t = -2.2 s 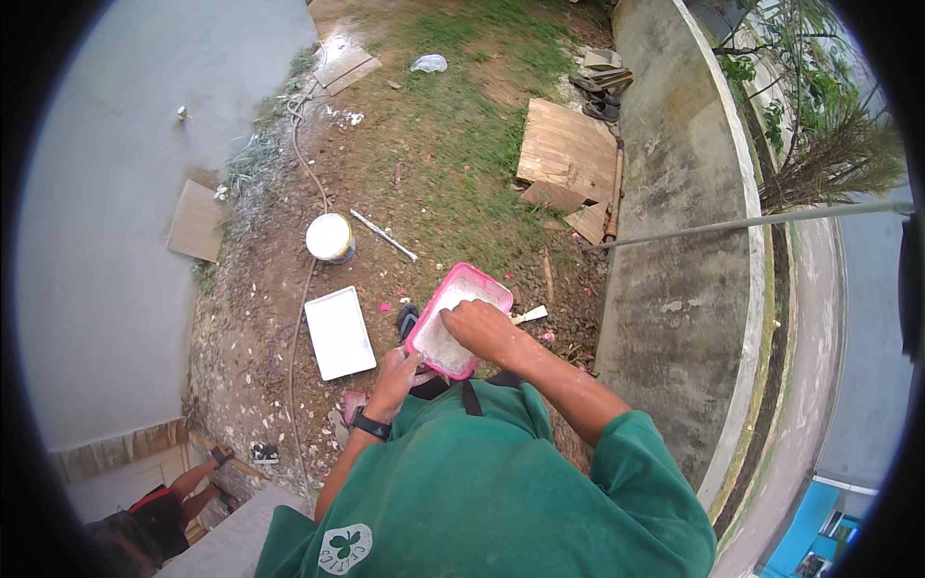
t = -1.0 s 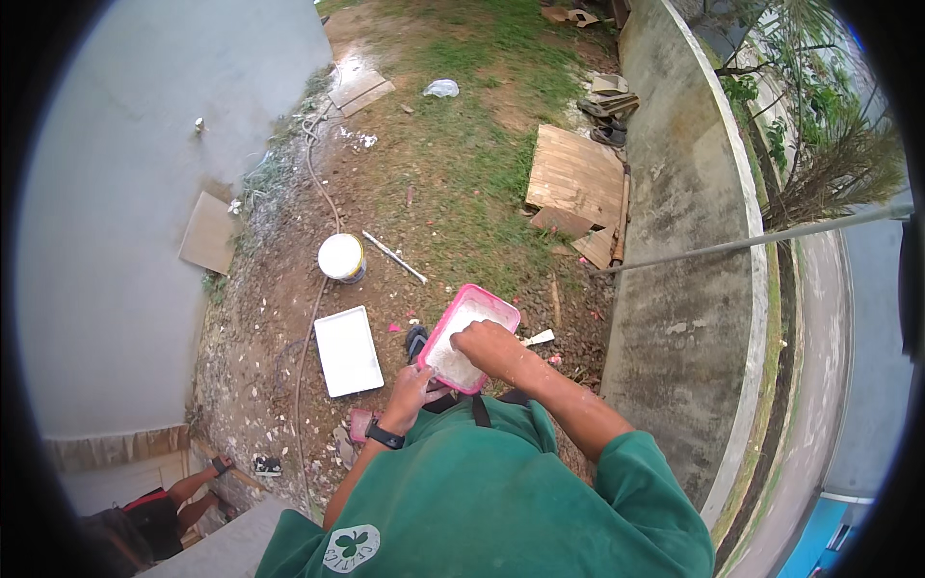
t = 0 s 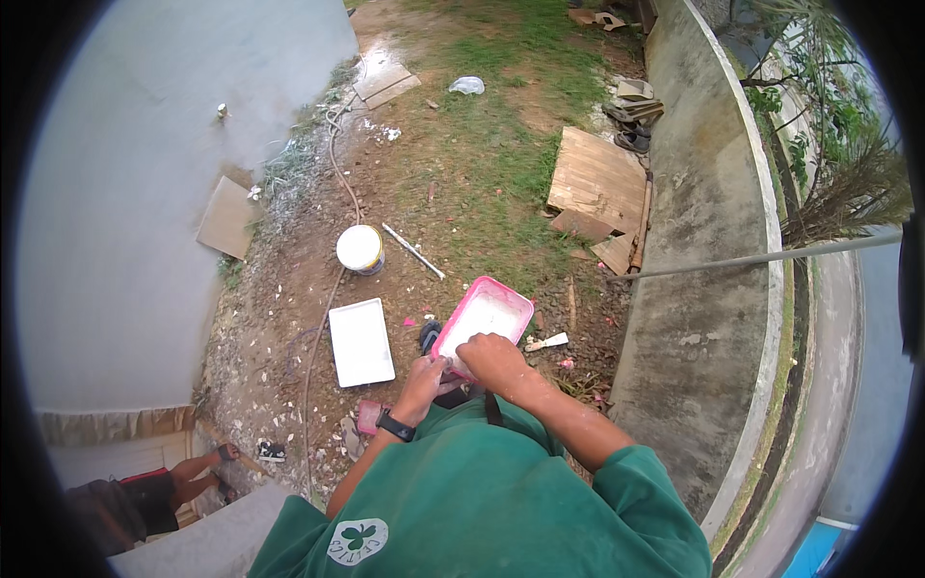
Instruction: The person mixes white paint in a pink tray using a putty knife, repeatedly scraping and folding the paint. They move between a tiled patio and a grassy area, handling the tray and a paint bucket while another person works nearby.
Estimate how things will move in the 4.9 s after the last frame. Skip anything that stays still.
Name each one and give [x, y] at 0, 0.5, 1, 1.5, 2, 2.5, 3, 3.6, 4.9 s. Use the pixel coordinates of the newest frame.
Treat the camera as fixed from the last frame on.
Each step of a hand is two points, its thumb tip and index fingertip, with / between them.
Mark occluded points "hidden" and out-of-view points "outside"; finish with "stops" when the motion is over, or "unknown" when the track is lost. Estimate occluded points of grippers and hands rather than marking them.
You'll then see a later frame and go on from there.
pink plastic tray: [483, 324] [487, 333] [490, 328] [487, 333] [482, 338] [487, 335] [488, 330] [480, 325] [444, 252]
putty knife: [546, 342] [546, 342] [546, 342] [546, 342] [546, 342] [546, 342] [546, 342] [546, 342] [521, 261]
left hand: [446, 358]/[458, 359] [449, 361]/[459, 356] [452, 360]/[463, 357] [447, 362]/[458, 359] [438, 364]/[450, 366] [447, 359]/[458, 357] [449, 354]/[461, 359] [442, 352]/[455, 353] [410, 251]/[418, 251]
right hand: [468, 363]/[471, 359] [483, 334]/[479, 331] [468, 369]/[469, 365] [477, 368]/[476, 365] [470, 385]/[471, 384] [495, 350]/[489, 347] [473, 374]/[480, 374] [480, 347]/[479, 343] [524, 282]/[530, 270]

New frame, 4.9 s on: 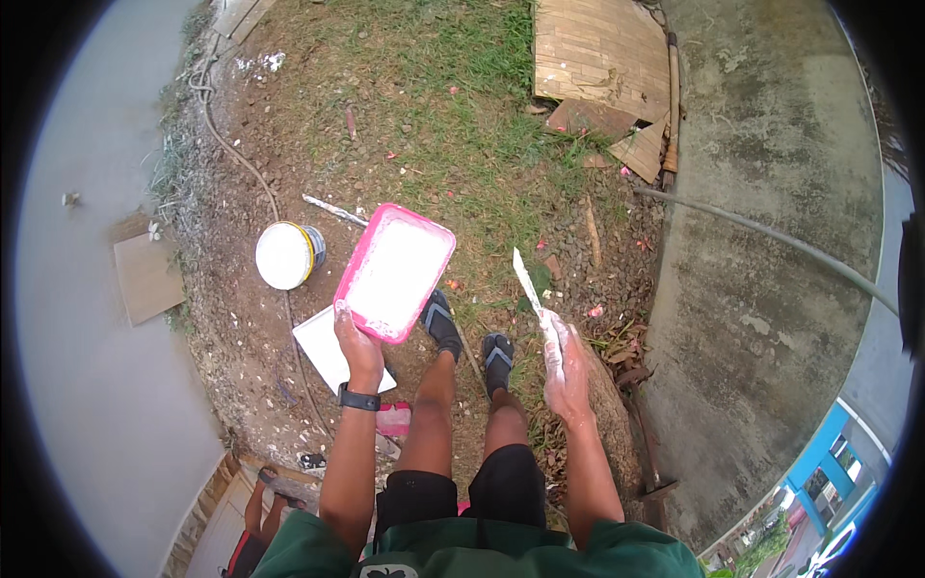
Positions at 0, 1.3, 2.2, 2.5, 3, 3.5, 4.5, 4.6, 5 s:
pink plastic tray: [395, 273] outside hidden hidden hidden hidden [100, 79] [98, 91] [111, 164]
putty knife: [538, 306] outside hidden hidden hidden hidden hidden hidden hidden
left hand: [341, 305]/[354, 288] [156, 42]/[185, 24] unknown
right hand: [547, 340]/[553, 310] outside unknown

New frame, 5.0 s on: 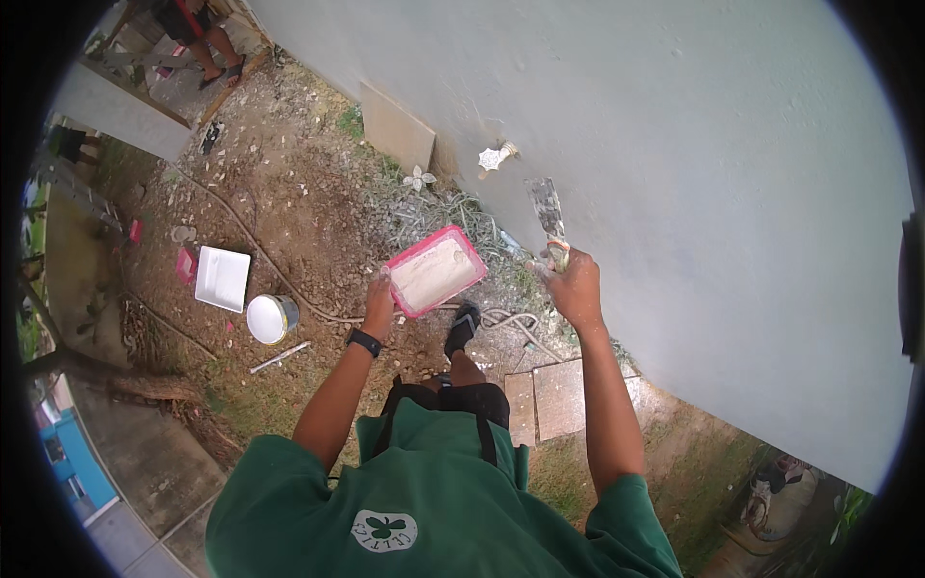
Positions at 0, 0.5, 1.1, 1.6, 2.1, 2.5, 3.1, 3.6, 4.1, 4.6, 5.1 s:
pink plastic tray: [434, 272] [488, 216] [480, 201] [489, 197] [490, 197] [468, 193] [499, 214] [480, 209] [433, 243] [433, 249] [428, 254]
putty knife: [554, 231] [481, 156] [494, 150] [492, 152] [488, 152] [484, 154] [484, 154] [488, 158] [457, 230] [427, 235] [414, 243]
left hand: [387, 270]/[401, 270] [450, 207]/[457, 212] [445, 191]/[451, 196] [453, 186]/[459, 193] [457, 178]/[459, 193] [426, 186]/[436, 193] [472, 187]/[473, 196] [441, 195]/[449, 205] [389, 237]/[392, 234] [395, 250]/[395, 238] [392, 260]/[388, 246]
right hand: [530, 269]/[549, 250] [500, 177]/[503, 162] [501, 175]/[505, 153] [500, 175]/[502, 153] [500, 173]/[496, 154] [498, 173]/[492, 153] [500, 173]/[497, 152] [495, 181]/[506, 174] [478, 245]/[465, 224] [448, 244]/[431, 233] [435, 244]/[421, 238]

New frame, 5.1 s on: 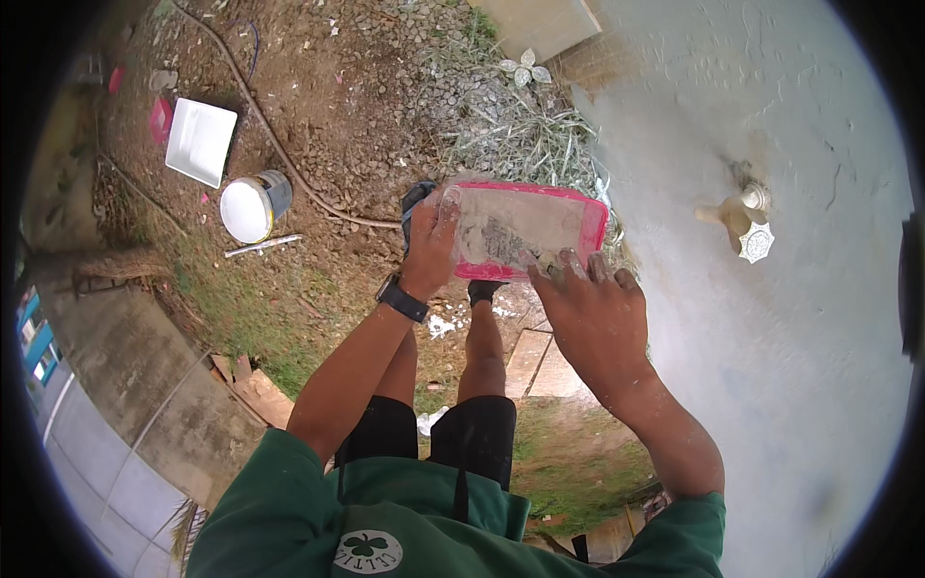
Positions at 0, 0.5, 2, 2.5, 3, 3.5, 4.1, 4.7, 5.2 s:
pink plastic tray: [522, 231] [545, 225] [588, 177] [604, 189] [630, 195] [637, 187] [633, 187] [561, 182] [499, 172]
putty knife: [529, 260] [591, 252] [640, 237] [607, 233] [623, 235] [630, 232] [626, 236] [617, 236] [552, 210]
left hand: [457, 218]/[456, 188] [476, 207]/[482, 176] [530, 128]/[542, 139] [562, 127]/[564, 123] [622, 123]/[610, 128] [631, 119]/[627, 116] [629, 123]/[620, 123] [499, 136]/[506, 121] [412, 123]/[427, 113]
right hand: [568, 286]/[544, 256] [619, 289]/[601, 258] [648, 293]/[680, 263] [732, 249]/[763, 211] [745, 252]/[745, 207] [742, 252]/[743, 208] [731, 250]/[751, 210] [628, 277]/[641, 241] [590, 277]/[586, 233]

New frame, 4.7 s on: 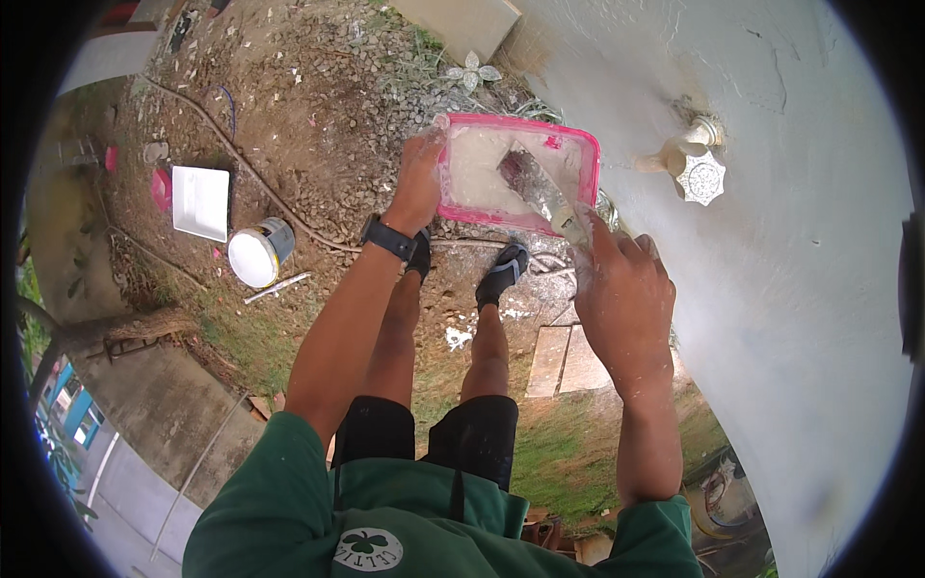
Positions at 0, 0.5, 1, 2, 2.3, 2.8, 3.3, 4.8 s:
pink plastic tray: [516, 173] [442, 179] [418, 237] [293, 425] [245, 438] [245, 479] [255, 478] [180, 464]
putty knife: [561, 214] [445, 205] [350, 368] [295, 526] [253, 528] [230, 548] [251, 544] [180, 525]
left hand: [442, 145]/[449, 128] [353, 155]/[368, 141] [322, 225]/[332, 201] [227, 407]/[254, 398] [196, 422]/[219, 413] [203, 462]/[229, 452] [209, 459]/[230, 453] [150, 446]/[162, 441]
right hand: [583, 254]/[589, 213] [494, 261]/[486, 219] [430, 419]/[401, 356] [328, 558]/[322, 534] [275, 550]/[278, 544] [251, 556]/[255, 554] [273, 560]/[265, 552] [190, 537]/[191, 533]

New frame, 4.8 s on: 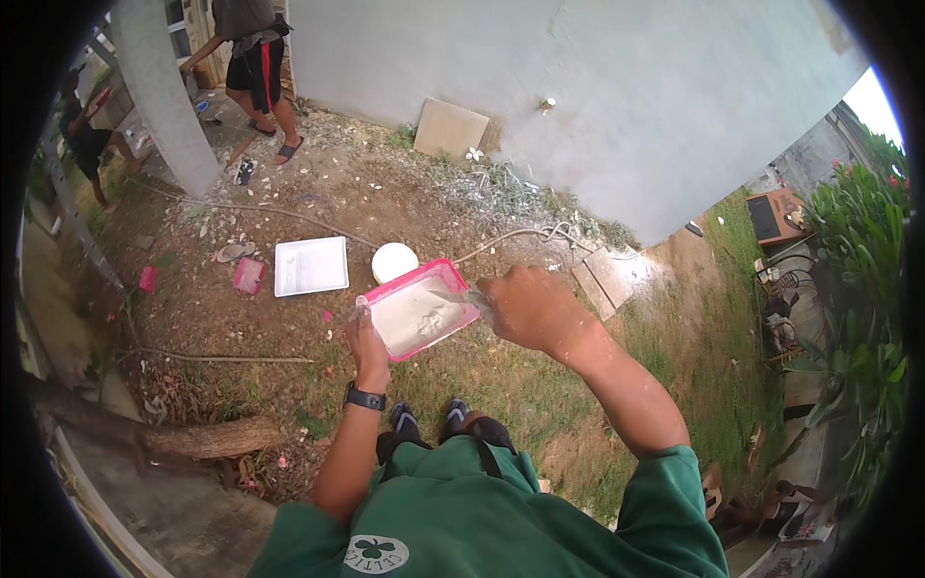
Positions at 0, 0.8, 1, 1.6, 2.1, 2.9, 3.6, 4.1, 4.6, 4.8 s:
pink plastic tray: [418, 309] [435, 319] [421, 325] [316, 423] outside outside outside stops
putty knife: [471, 298] [496, 324] [489, 333] [334, 440] outside outside outside outside outside outside
left hand: [358, 301]/[380, 301] [376, 323]/[394, 320] [364, 342]/[372, 333] [292, 471]/[296, 455] outside outside outside stops
right hand: [498, 305]/[496, 298] [533, 320]/[522, 320] [527, 337]/[508, 329] [373, 425]/[347, 431] [209, 568]/[204, 577] outside outside outside outside outside

